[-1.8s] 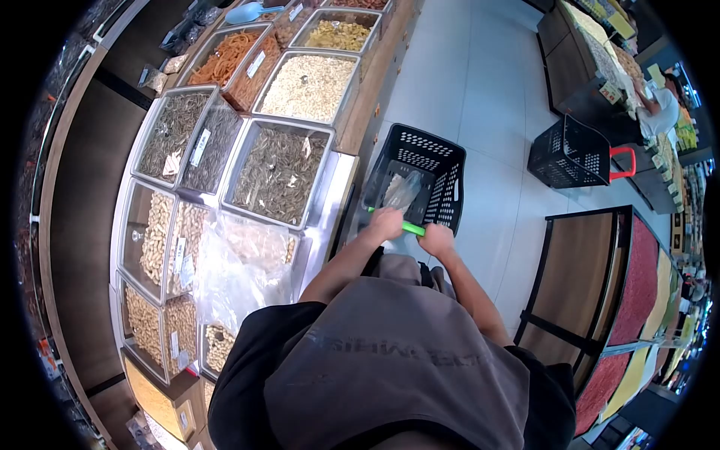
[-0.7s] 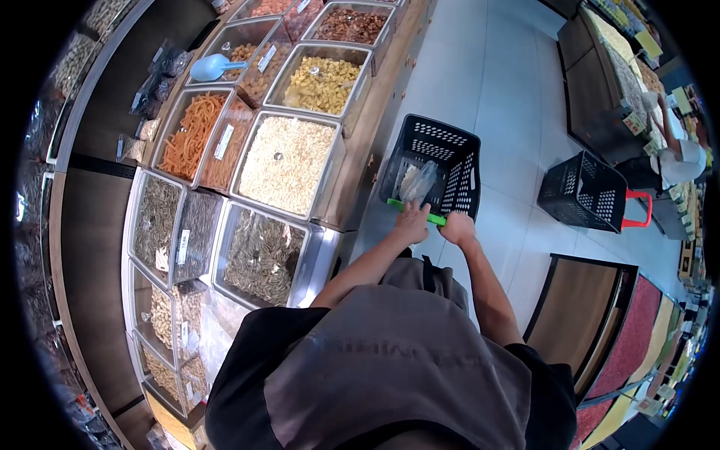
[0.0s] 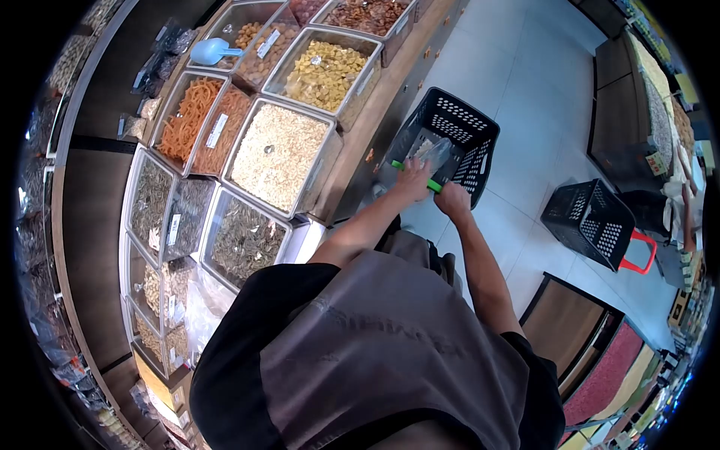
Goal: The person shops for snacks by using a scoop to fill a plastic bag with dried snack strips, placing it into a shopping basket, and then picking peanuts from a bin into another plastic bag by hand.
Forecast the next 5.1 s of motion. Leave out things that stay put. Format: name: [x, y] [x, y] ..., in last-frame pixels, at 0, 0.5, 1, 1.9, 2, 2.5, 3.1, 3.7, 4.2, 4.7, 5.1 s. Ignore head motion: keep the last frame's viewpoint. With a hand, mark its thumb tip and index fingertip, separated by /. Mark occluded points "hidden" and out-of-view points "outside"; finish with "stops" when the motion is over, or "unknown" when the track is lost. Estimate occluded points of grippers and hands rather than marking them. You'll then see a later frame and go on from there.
black shopping basket with green handle: [448, 147] [459, 126] [464, 113] [467, 95] [468, 89] [438, 52] [414, 53] [317, 113] stops
clear plastic bag: [207, 306] [207, 306] [207, 306] [207, 306] [207, 306] [207, 306] [207, 306] [207, 306] [203, 319] [163, 271] [176, 312]
left hand: [424, 192]/[429, 162] [422, 143]/[424, 122] [418, 152]/[424, 137] [442, 99]/[448, 94] [438, 88]/[443, 87] [409, 74]/[408, 65] [374, 140]/[371, 146] [227, 273]/[225, 270] [180, 349]/[184, 353] [139, 314]/[133, 307] [167, 305]/[165, 292]
right hand: [442, 195]/[446, 194] [428, 159]/[435, 163] [451, 117]/[458, 127] [480, 62]/[481, 65] [480, 60]/[481, 63] [447, 27]/[447, 31] [425, 20]/[422, 25] [331, 30]/[342, 26] [298, 88]/[302, 81] [222, 187]/[211, 167] [169, 216]/[158, 193]

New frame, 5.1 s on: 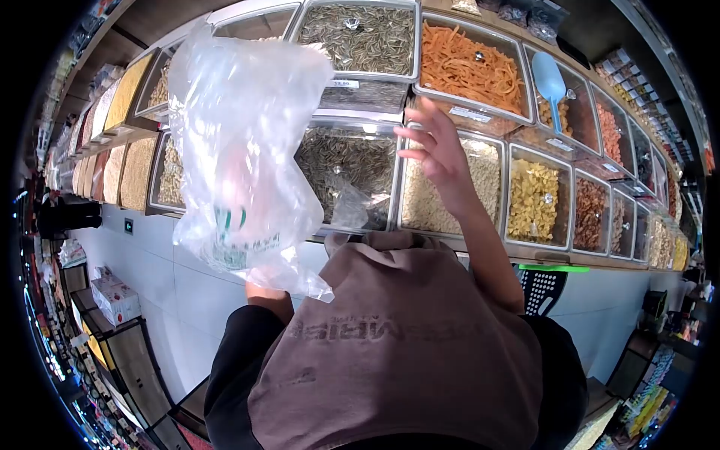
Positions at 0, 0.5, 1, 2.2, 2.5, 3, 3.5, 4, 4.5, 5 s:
clear plastic bag: [242, 157] [301, 181] [323, 209] [349, 199] [337, 187] [355, 194] [425, 218] [460, 267] [443, 155] [402, 69]
clear bin lid with knob: [476, 62] [476, 62] [476, 62] [487, 50] [513, 122] [520, 216] [516, 203] [505, 191] stops
light blue plastic scoop: [549, 80] [549, 80] [549, 80] [549, 80] [549, 80] [549, 80] [549, 80] [549, 80] [547, 76] [512, 66]
left hand: [255, 160]/[268, 139] [279, 179]/[289, 171] [308, 140]/[300, 152] [351, 204]/[345, 209] [324, 184]/[315, 194] [346, 200]/[339, 203] [403, 224]/[405, 230] [436, 256]/[436, 260] [419, 145]/[433, 168] [465, 48]/[454, 51]
right hand: [418, 160]/[427, 102] [363, 194]/[369, 162] [354, 204]/[356, 194] [495, 37]/[504, 37] [531, 105]/[535, 106] [530, 212]/[535, 210] [523, 201]/[528, 196] [516, 190]/[521, 185] [558, 102]/[565, 103] [533, 97]/[535, 98]

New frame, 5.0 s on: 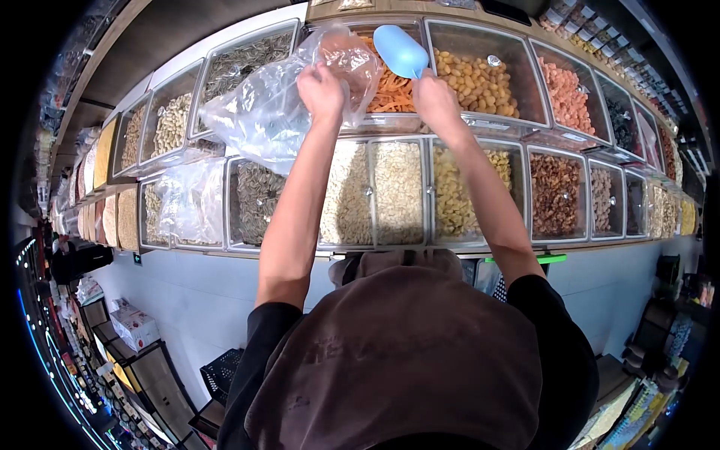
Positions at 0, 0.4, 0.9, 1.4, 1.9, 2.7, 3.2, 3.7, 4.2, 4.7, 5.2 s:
clear plastic bag: [281, 101] [298, 103] [310, 82] [303, 84] [302, 85] [285, 112] [299, 92] [314, 68] [255, 171] [308, 162] [318, 153]
light blue plastic scoop: [402, 53] [390, 53] [389, 51] [388, 49] [380, 58] [381, 55] [376, 56] [394, 69] [402, 53] [404, 43] [407, 32]
portion of orange dried snack strips: hidden hidden hidden hidden [363, 58] [365, 56] [373, 60] [377, 58] [380, 56] [388, 48] [399, 38]
left hand: [318, 63]/[316, 68] [327, 72]/[333, 75] [344, 57]/[357, 52] [331, 59]/[341, 52] [332, 56]/[340, 52] [284, 60]/[294, 63] [344, 60]/[354, 60] [320, 47]/[324, 44] [195, 140]/[204, 143] [347, 95]/[352, 103] [356, 88]/[362, 93]
right hand: [420, 83]/[426, 82] [396, 87]/[403, 89] [392, 69]/[395, 83] [393, 66]/[387, 77] [390, 71]/[384, 85] [397, 67]/[388, 75] [392, 75]/[392, 88] [404, 69]/[401, 76] [414, 63]/[395, 72] unknown

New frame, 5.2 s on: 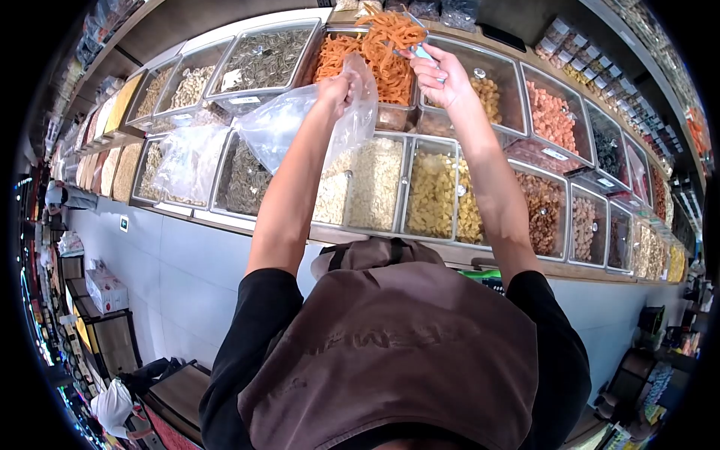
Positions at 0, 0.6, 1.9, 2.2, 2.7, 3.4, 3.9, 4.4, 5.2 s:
clear plastic bag: [309, 124] [308, 125] [297, 142] [294, 151] [277, 181] [274, 166] [240, 149] [220, 146] [263, 82]
light blue plastic scoop: [401, 34] [392, 33] [334, 142] [315, 151] [279, 151] [339, 98] [354, 91] [366, 88] [368, 48]
portion of orange dried snack strips: [388, 33] [373, 31] [324, 147] [305, 156] [287, 178] [274, 163] [249, 146] [234, 138] [255, 96]
left hand: [352, 75]/[356, 79] [352, 75]/[357, 77] [291, 106]/[302, 105] [301, 126]/[312, 131] [228, 150]/[244, 141] [237, 150]/[252, 145] [204, 120]/[220, 115] [187, 136]/[202, 128] [223, 74]/[243, 65]
right hand: [422, 45]/[403, 52] [420, 47]/[403, 56] [361, 153]/[354, 169] [321, 151]/[317, 164] [305, 172]/[319, 175] [351, 129]/[338, 134] [342, 126]/[340, 132] [345, 129]/[354, 130] [372, 74]/[379, 80]

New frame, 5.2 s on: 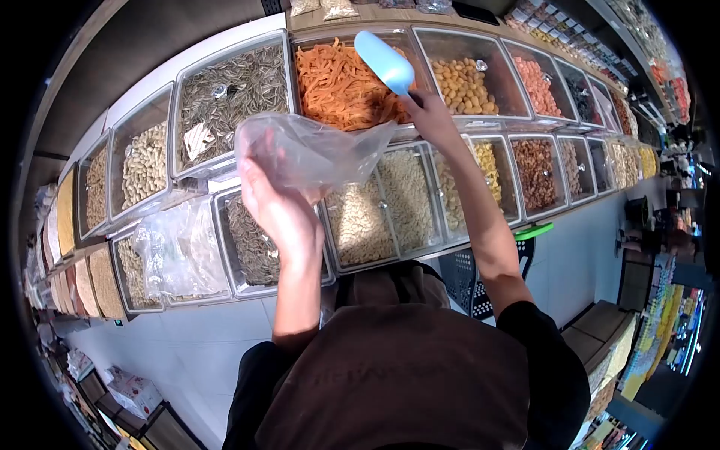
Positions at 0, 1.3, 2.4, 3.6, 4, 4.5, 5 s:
clear plastic bag: [313, 155] [320, 125] [329, 130] [316, 173] [293, 212] [296, 222] [282, 241]
light blue plastic scoop: [386, 64] [361, 57] [359, 57] [375, 70] [390, 68] [388, 73] [314, 156]
portion of orange dried snack strips: [309, 180] [315, 160] [311, 159] hidden [291, 223] [307, 235] [289, 241]
left hand: [241, 161]/[255, 131] [323, 81]/[323, 86] [335, 61]/[343, 63] [263, 176]/[284, 176] [236, 206]/[261, 218] [234, 217]/[257, 199] [218, 221]/[234, 193]
right hand: [404, 97]/[406, 101] [378, 85]/[386, 98] [379, 78]/[377, 95] [389, 82]/[384, 93] [402, 80]/[396, 90] [414, 88]/[401, 112] [385, 181]/[384, 241]

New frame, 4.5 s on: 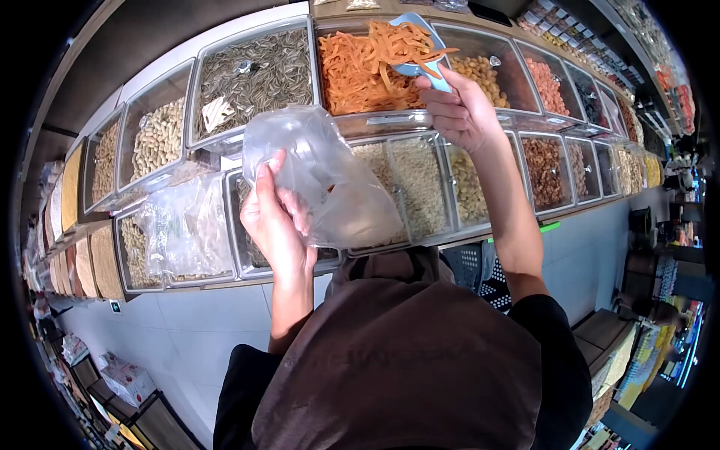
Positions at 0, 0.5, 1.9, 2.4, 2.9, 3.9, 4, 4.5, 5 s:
clear plastic bag: [321, 180] [304, 199] [274, 198] [282, 198] [306, 189] [305, 201] [306, 205] [325, 187] [357, 163]
light blue plastic scoop: [416, 49] [354, 101] [317, 184] [323, 167] [360, 124] [382, 89] [393, 98] [447, 140] [452, 116]
portion of orange dried snack strips: [331, 193] [311, 199] [307, 211] [300, 196] [315, 189] [323, 197] [327, 206] [326, 187] [366, 204]
left hand: [258, 169]/[282, 156] [241, 171]/[258, 150] [207, 190]/[219, 166] [212, 184]/[224, 161] [242, 181]/[259, 154] [196, 206]/[206, 172] [215, 207]/[225, 177] [242, 175]/[246, 159] [316, 168]/[329, 181]
right hand: [439, 65]/[428, 84] [420, 131]/[419, 183] [366, 198]/[388, 203] [382, 190]/[403, 195] [358, 182]/[378, 193] [378, 175]/[380, 182] [395, 178]/[396, 189] [470, 176]/[447, 202] [473, 151]/[461, 165]

